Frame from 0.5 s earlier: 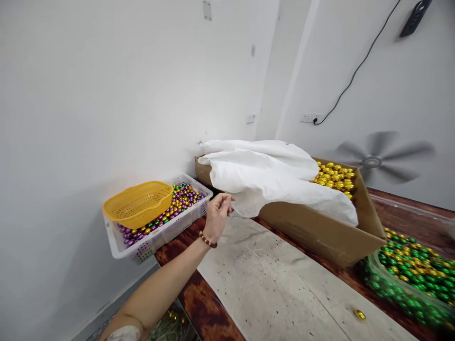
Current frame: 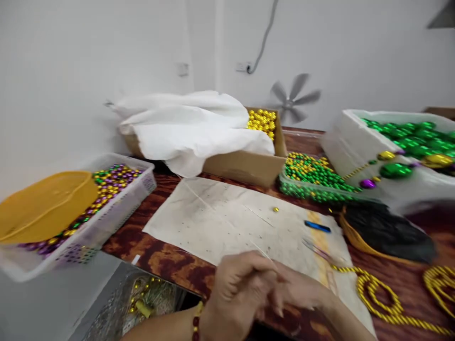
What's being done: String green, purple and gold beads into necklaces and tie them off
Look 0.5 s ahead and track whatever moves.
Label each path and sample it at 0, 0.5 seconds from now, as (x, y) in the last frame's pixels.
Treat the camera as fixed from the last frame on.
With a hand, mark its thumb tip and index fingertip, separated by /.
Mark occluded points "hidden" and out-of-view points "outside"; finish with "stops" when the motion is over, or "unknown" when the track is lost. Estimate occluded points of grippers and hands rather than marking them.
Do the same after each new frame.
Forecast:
thin white string: (231, 225) (220, 201)
right hand: (258, 292)/(252, 289) (321, 265)/(314, 259)

